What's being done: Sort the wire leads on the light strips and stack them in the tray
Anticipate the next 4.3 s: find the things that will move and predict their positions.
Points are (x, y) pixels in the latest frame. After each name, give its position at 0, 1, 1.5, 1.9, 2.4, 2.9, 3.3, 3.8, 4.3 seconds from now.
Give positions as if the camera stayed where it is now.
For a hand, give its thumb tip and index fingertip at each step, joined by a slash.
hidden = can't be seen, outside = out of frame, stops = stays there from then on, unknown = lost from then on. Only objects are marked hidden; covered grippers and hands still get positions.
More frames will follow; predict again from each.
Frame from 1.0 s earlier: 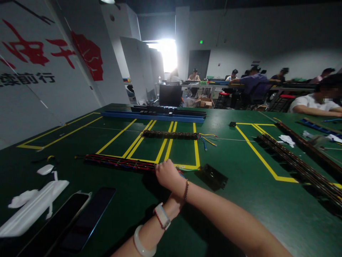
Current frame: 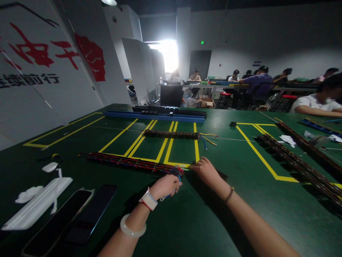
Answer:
left hand: (184, 183)/(179, 192) (187, 181)/(188, 186) (191, 180)/(191, 182) (192, 183)/(191, 185) (188, 178)/(190, 186) (187, 176)/(190, 185) (186, 177)/(190, 183) (189, 179)/(188, 180) (188, 180)/(190, 180)
right hand: (196, 169)/(190, 169) (200, 178)/(195, 168) (198, 187)/(198, 179) (195, 193)/(197, 184) (195, 166)/(196, 167) (195, 170)/(191, 167) (194, 185)/(190, 183) (170, 156)/(171, 158) (185, 159)/(183, 158)

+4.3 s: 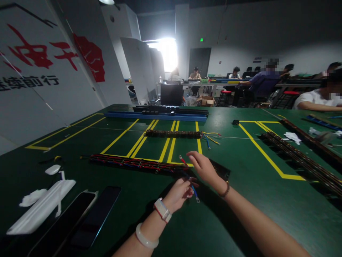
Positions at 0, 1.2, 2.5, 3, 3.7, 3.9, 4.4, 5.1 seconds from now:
left hand: (192, 181)/(195, 181) (190, 179)/(191, 184) (193, 183)/(193, 183) (195, 182)/(195, 186) (195, 182)/(198, 187) (195, 181)/(197, 185) (193, 181)/(196, 183) (193, 182)/(193, 181)
right hand: (189, 159)/(187, 158) (183, 169)/(181, 160) (199, 185)/(198, 185) (200, 181)/(198, 183) (197, 165)/(199, 167) (199, 174)/(196, 171) (204, 187)/(198, 181) (168, 164)/(169, 166)

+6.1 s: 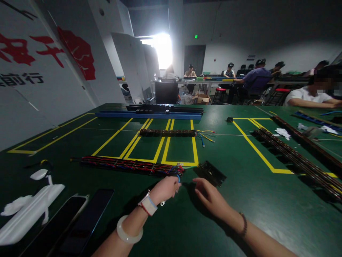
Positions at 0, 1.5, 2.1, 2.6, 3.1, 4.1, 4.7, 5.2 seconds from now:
left hand: (183, 184)/(179, 191) (187, 180)/(191, 183) (191, 181)/(192, 182) (190, 180)/(192, 182) (188, 178)/(191, 182) (186, 179)/(191, 181) (185, 179)/(186, 178) (190, 178)/(191, 182)
right hand: (197, 191)/(193, 182) (200, 182)/(196, 173) (197, 186)/(197, 183) (197, 185)/(195, 180) (195, 162)/(196, 164) (199, 174)/(193, 174) (161, 164)/(163, 166) (177, 160)/(178, 161)

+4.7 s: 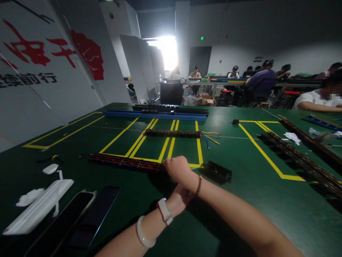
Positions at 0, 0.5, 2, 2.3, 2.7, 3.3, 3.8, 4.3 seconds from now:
black light strip with red and blue wires: (134, 163) (133, 164) (141, 166) (149, 166) (166, 152) (171, 142) stops
black light strip with yellow wires: (305, 168) (305, 168) (305, 168) (305, 168) (305, 168) (305, 168) outside outside
left hand: (190, 181)/(191, 179) (195, 180)/(196, 184) (149, 172)/(153, 158) (156, 170)/(159, 156) (175, 155)/(175, 143) (181, 143)/(179, 133) (180, 143)/(179, 130) (180, 142)/(177, 129)
right hand: (167, 164)/(168, 166) (183, 161)/(183, 162) (186, 175)/(187, 166) (201, 174)/(202, 166) (216, 153)/(217, 151) (212, 151)/(209, 144) (329, 192)/outside (331, 197)/outside

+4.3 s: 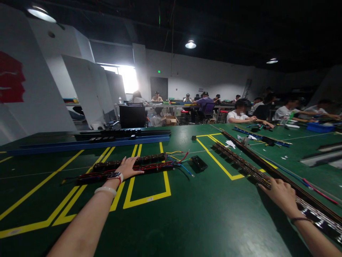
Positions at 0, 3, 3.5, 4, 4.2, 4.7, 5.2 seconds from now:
black light strip with yellow wires: (263, 181) outside outside outside outside outside outside
right hand: (260, 184)/(267, 178) (126, 250)/(127, 216) (152, 224)/(152, 224) (160, 236)/(153, 229) (162, 240)/(153, 234) (161, 217)/(164, 217) (159, 210)/(164, 208)

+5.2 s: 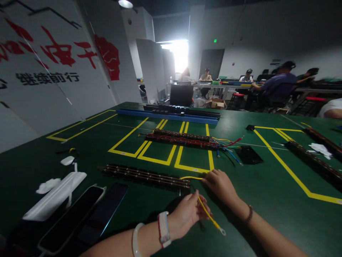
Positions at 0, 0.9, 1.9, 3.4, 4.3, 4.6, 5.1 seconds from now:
left hand: (197, 191)/(203, 200) (198, 196)/(196, 203) (198, 189)/(200, 192) (201, 192)/(204, 191) (198, 191)/(204, 197) (200, 192)/(204, 199) (195, 196)/(193, 201)
right hand: (204, 180)/(207, 181) (200, 190)/(199, 177) (200, 199)/(197, 194) (207, 197)/(201, 193) (206, 180)/(208, 182) (206, 180)/(207, 181) (203, 184)/(202, 177)

